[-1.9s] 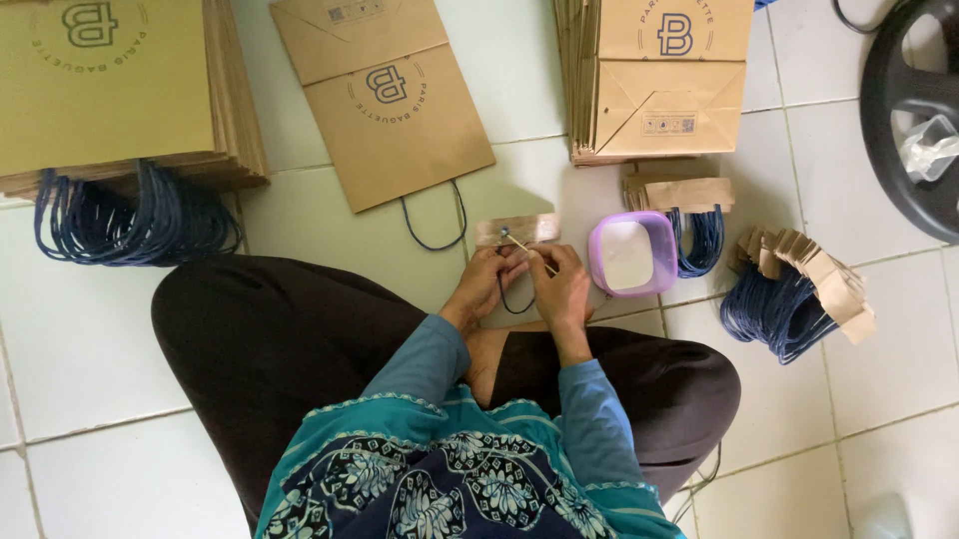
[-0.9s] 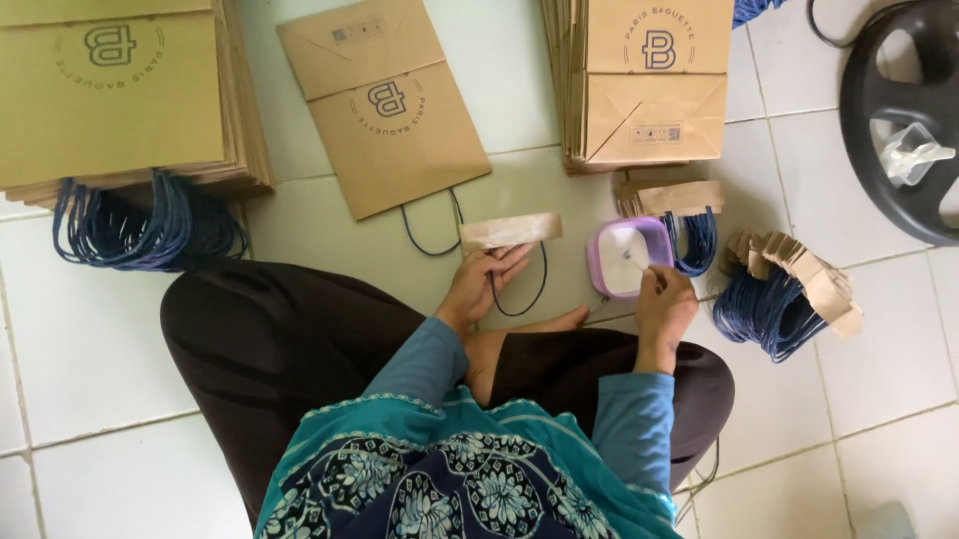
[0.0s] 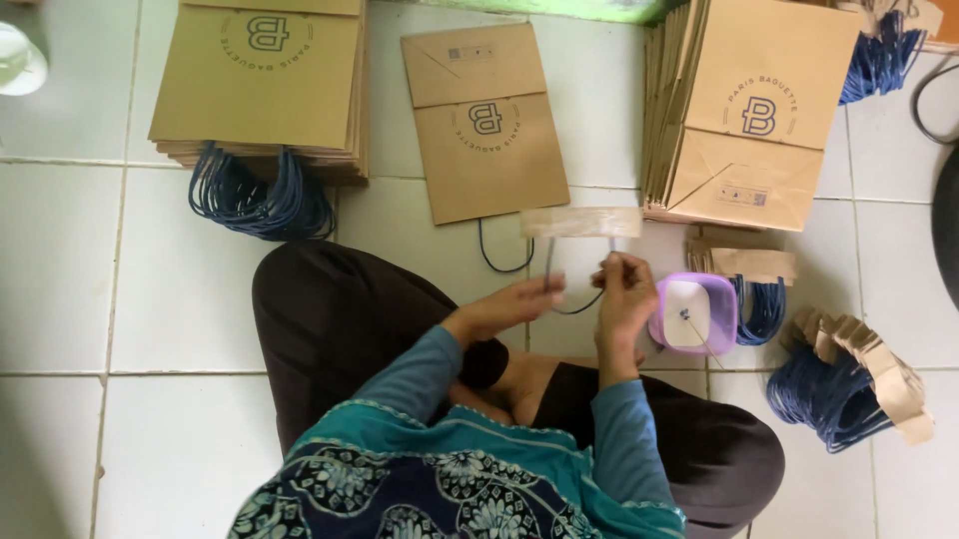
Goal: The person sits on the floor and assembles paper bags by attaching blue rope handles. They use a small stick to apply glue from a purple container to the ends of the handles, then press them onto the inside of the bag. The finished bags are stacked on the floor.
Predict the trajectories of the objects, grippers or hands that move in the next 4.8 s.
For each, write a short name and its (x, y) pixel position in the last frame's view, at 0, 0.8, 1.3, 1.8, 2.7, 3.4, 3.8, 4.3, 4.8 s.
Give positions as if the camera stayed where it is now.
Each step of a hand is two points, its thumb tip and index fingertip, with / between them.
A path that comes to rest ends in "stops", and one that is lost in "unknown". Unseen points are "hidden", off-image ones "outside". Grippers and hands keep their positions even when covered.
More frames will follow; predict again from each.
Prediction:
blue rope handle with paper strip: (580, 252) (539, 249) (519, 230) (513, 227) (508, 230) (510, 230) (513, 226) (510, 207) (505, 163)
left hand: (555, 299)/(561, 281) (488, 197)/(483, 194) (489, 197)/(484, 198) (486, 199)/(484, 197) (489, 206)/(487, 204) (488, 209)/(486, 205) (480, 216)/(491, 185) (472, 208)/(487, 190) (458, 189)/(468, 187)
right hand: (615, 259)/(615, 259) (574, 250)/(576, 247) (545, 235)/(546, 233) (540, 226)/(540, 221) (540, 209)/(541, 205) (537, 209)/(539, 207) (536, 197)/(538, 195) (546, 192)/(537, 163) (541, 184)/(538, 186)

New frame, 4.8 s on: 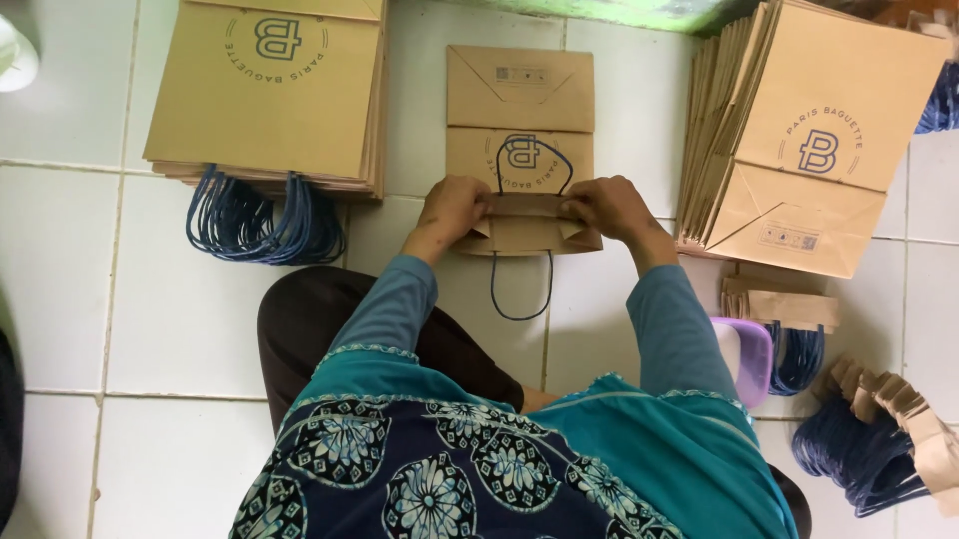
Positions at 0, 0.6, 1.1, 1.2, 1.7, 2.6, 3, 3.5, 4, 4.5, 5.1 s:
blue rope handle with paper strip: (532, 183) (532, 183) (532, 188) (534, 219) (538, 267) (548, 204) (546, 203) (543, 206) (543, 207) (547, 276) (537, 296)
brown Paris Baguette paper bag: (521, 145) (521, 143) (520, 141) (520, 132) (523, 130) (540, 158) (538, 158) (540, 158) (540, 158) (542, 141) (543, 142)
left hand: (479, 209)/(490, 207) (480, 206)/(487, 211) (484, 208)/(491, 211) (492, 214)/(501, 207) (502, 240)/(515, 208) (499, 223)/(506, 222) (498, 224)/(502, 227) (496, 223)/(494, 233) (494, 224)/(500, 230) (517, 250)/(529, 219) (531, 224)/(539, 191)
right hand: (570, 207)/(566, 209) (565, 210)/(565, 207) (566, 210)/(565, 204) (574, 215)/(564, 206) (576, 229)/(553, 209) (584, 233)/(575, 226) (568, 236)/(571, 232) (565, 230)/(574, 231) (568, 233)/(575, 237) (589, 250)/(567, 223) (533, 235)/(540, 201)

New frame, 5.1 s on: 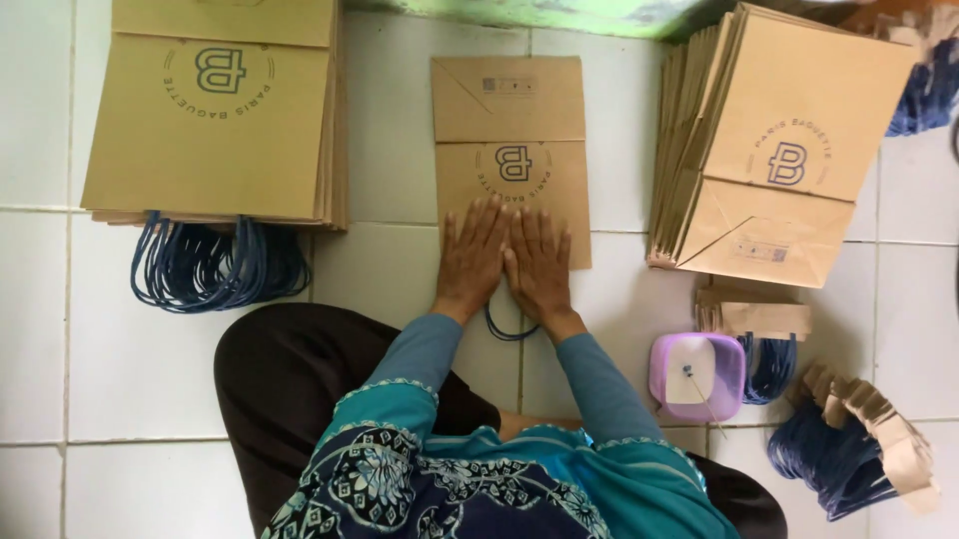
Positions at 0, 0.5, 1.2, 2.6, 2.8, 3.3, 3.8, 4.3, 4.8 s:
blue rope handle with paper strip: (511, 317) (515, 329) (514, 325) (523, 324) (531, 352) (418, 348) (230, 272) (224, 259) (223, 270)
brown Paris Baguette paper bag: (511, 162) (513, 167) (512, 167) (523, 190) (530, 220) (428, 136) (223, 99) (215, 85) (219, 93)
left hand: (502, 245)/(508, 212) (510, 269)/(512, 236) (511, 242)/(509, 206) (475, 270)/(451, 242) (474, 303)/(461, 264) (339, 251)/(313, 202) (149, 173)/(127, 150) (138, 161)/(115, 131) (134, 169)/(121, 142)
right hand: (505, 255)/(512, 220) (512, 275)/(512, 243) (518, 254)/(526, 217) (580, 278)/(590, 260) (598, 298)/(613, 277) (525, 262)/(538, 231) (305, 210)/(350, 171) (308, 192)/(347, 153) (296, 221)/(335, 158)

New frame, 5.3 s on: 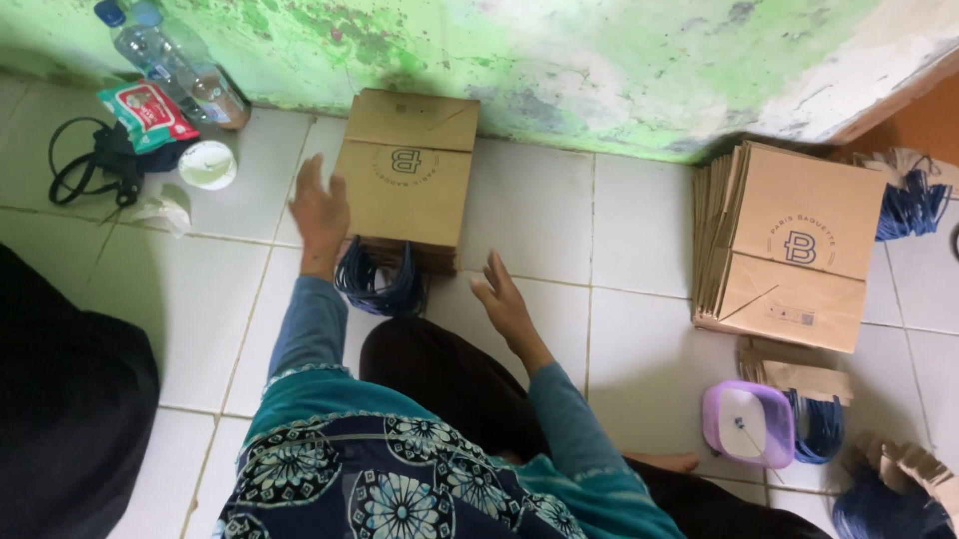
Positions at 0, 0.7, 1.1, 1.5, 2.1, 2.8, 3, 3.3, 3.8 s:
brown Paris Baguette paper bag: (802, 246) (802, 246) (808, 245) (819, 216) (644, 284) (591, 295) (599, 297) (610, 295) (610, 295)
blue rope handle with paper strip: hidden hidden (818, 404) (818, 404) (818, 404) (818, 404) (818, 404) (818, 404) (794, 402)
left hand: (341, 178)/(324, 157) (719, 296)/(694, 271) (729, 302)/(705, 276) (726, 286)/(700, 252) (563, 311)/(558, 295) (551, 332)/(538, 303) (553, 333)/(547, 305) (679, 359)/(687, 341) (759, 391)/(763, 364)
right hand: (473, 279)/(497, 253) (833, 355)/(864, 354) (852, 346)/(874, 350) (755, 320)/(759, 323) (711, 287)/(729, 259) (616, 388)/(638, 362) (635, 391)/(652, 364) (833, 413)/(848, 398) (816, 424)/(829, 412)

